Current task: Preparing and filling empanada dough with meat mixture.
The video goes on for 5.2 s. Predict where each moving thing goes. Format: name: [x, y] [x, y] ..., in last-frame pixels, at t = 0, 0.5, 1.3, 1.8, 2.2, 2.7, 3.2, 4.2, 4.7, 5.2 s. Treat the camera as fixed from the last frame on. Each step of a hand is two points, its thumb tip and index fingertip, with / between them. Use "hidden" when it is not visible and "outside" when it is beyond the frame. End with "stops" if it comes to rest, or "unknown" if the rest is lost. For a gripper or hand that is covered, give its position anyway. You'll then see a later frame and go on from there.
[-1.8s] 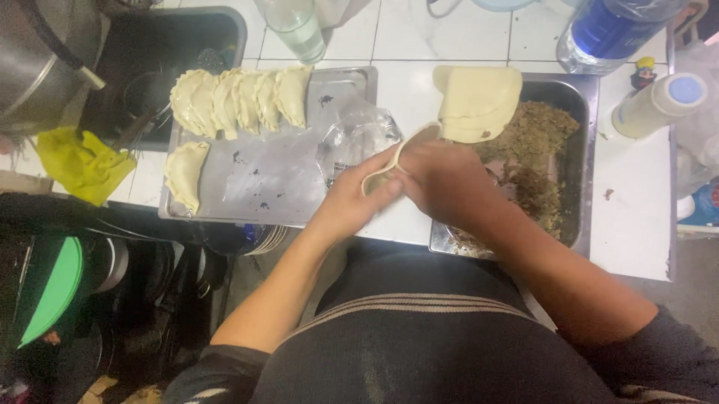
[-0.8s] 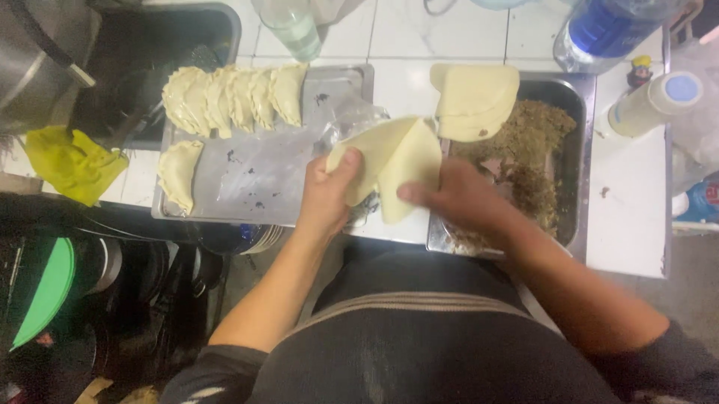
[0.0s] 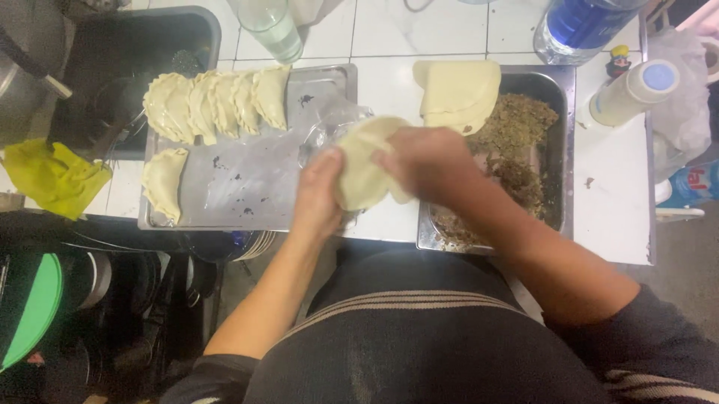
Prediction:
round dough disc: [364, 163] [292, 107] [366, 163] [359, 177] [332, 198] [229, 207] [239, 168] [386, 163] [393, 166] [402, 165]
round dough disc: [402, 185] [448, 89] stops
metal spoon: hidden [488, 201] hidden hidden hidden hidden hidden [479, 176] [548, 166] [552, 141]
left hand: [335, 154]/[350, 147] [235, 112]/[268, 83] [306, 138]/[339, 114] [305, 148]/[359, 120] [328, 187]/[332, 156] [209, 193]/[223, 170] [199, 164]/[216, 140] [358, 136]/[383, 125] [367, 144]/[385, 130] [383, 145]/[399, 131]
right hand: [379, 153]/[394, 162] [484, 85]/[492, 82] [385, 153]/[376, 156] [432, 150]/[433, 162] [370, 148]/[373, 156] [233, 69]/[240, 50] [233, 96]/[241, 87] [489, 185]/[500, 183] [591, 201]/[586, 178] [607, 160]/[601, 158]

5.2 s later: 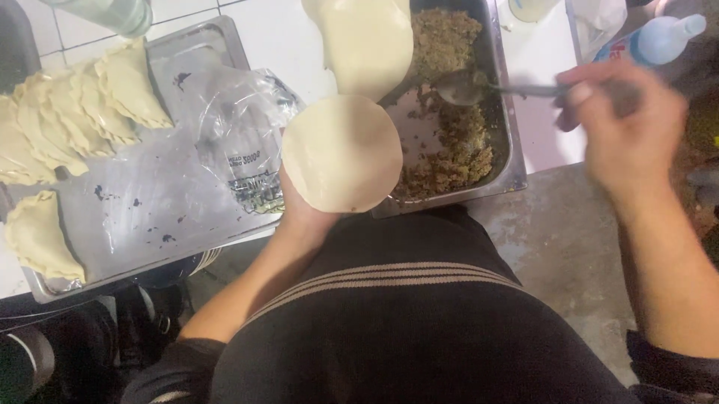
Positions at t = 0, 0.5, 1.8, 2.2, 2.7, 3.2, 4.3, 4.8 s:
round dough disc: [342, 154] [342, 151] [316, 153] [313, 155] [334, 156] [381, 127] [307, 156] [368, 134]
metal spoon: [511, 90] [497, 106] [472, 150] [462, 175] [509, 145] [419, 154] [474, 167] [412, 169]
left hand: [311, 138]/[325, 114] [342, 148]/[326, 111] [266, 141]/[289, 113] [273, 142]/[287, 115] [270, 133]/[300, 103] [333, 86]/[361, 70] [258, 143]/[281, 115] [318, 104]/[343, 91]
right hand: [570, 94]/[562, 92] [503, 128]/[507, 130] [503, 139]/[493, 124] [493, 169]/[478, 167] [557, 145]/[535, 143] [471, 212]/[468, 196] [524, 156]/[507, 159] [458, 217]/[452, 202]

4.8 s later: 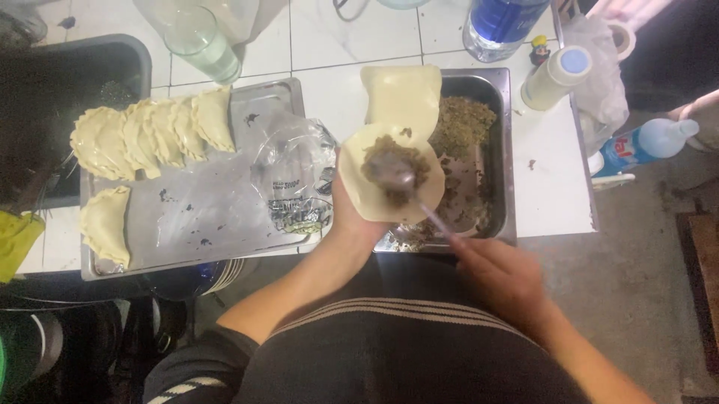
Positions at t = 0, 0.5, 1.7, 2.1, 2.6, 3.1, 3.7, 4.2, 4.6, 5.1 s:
round dough disc: [391, 173] [357, 182] [355, 182] [390, 175] [402, 155] [387, 146] [388, 159] [378, 163] [389, 159] [384, 164]
metal spoon: [425, 206] [495, 183] [463, 221] [461, 183] [428, 203] [514, 174] [470, 187] [426, 200] stops
left hand: [354, 145]/[375, 137] [347, 161]/[353, 148] [329, 162]/[341, 145] [346, 144]/[378, 128] [356, 121]/[407, 100] [332, 124]/[377, 99] [338, 131]/[398, 117] [331, 136]/[384, 123] [334, 129]/[402, 134] [328, 130]/[393, 117]
right hand: [462, 254]/[457, 239] [536, 215]/[527, 199] [517, 233]/[498, 231] [508, 236]/[499, 216] [461, 260]/[456, 239] [555, 235]/[547, 217] [386, 262]/[386, 164] [368, 260]/[365, 170] [370, 237]/[371, 153] [420, 186]/[419, 177]

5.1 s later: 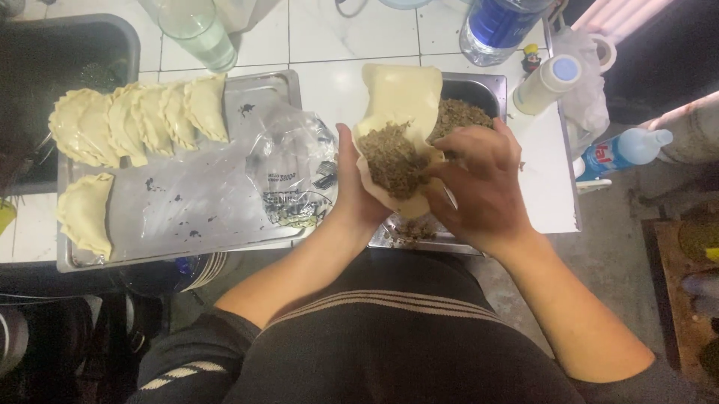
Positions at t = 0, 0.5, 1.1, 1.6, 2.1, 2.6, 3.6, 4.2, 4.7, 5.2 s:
round dough disc: [393, 164] [393, 166] [384, 162] [385, 156] [388, 152] [398, 154] [399, 144] [404, 143] [415, 140] [414, 161]
left hand: [337, 126]/[403, 117] [343, 123]/[412, 118] [324, 129]/[389, 120] [330, 116]/[396, 124] [336, 115]/[402, 123] [353, 116]/[412, 115] [369, 118]/[403, 110] [372, 119]/[412, 116] [404, 133]/[419, 121] [366, 126]/[428, 135]
right hand: [429, 187]/[431, 178] [417, 187]/[420, 167] [420, 186]/[420, 179] [408, 214]/[432, 199] [410, 201]/[423, 201] [402, 208]/[425, 188] [397, 199]/[424, 196] [408, 191]/[429, 198] [413, 181]/[435, 195] [421, 197]/[453, 171]

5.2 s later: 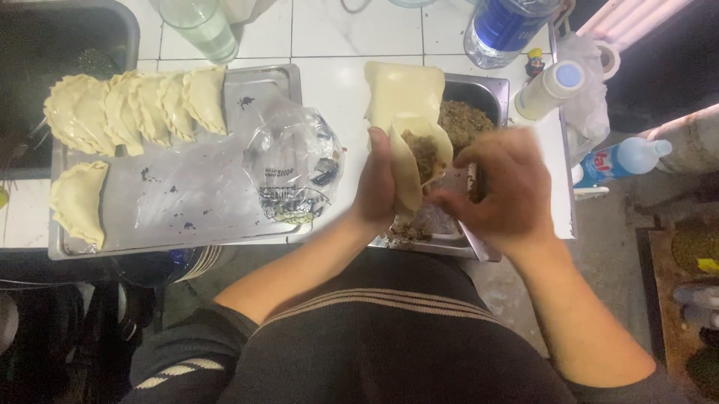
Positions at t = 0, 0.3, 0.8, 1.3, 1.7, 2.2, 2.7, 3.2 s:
round dough disc: [418, 160] [417, 164] [415, 179] [405, 193] [395, 177] [390, 156] [411, 153] [410, 153]
left hand: [370, 123]/[433, 134] [371, 123]/[445, 132] [389, 132]/[444, 166] [402, 143]/[439, 163] [372, 136]/[411, 163] [356, 122]/[399, 128] [413, 146]/[418, 123] [413, 145]/[417, 126]
right hand: [424, 198]/[458, 172] [401, 218]/[426, 185] [417, 206]/[434, 182] [412, 185]/[432, 169] [454, 142]/[463, 111] [387, 209]/[413, 207] [418, 182]/[429, 194] [425, 177]/[431, 190]

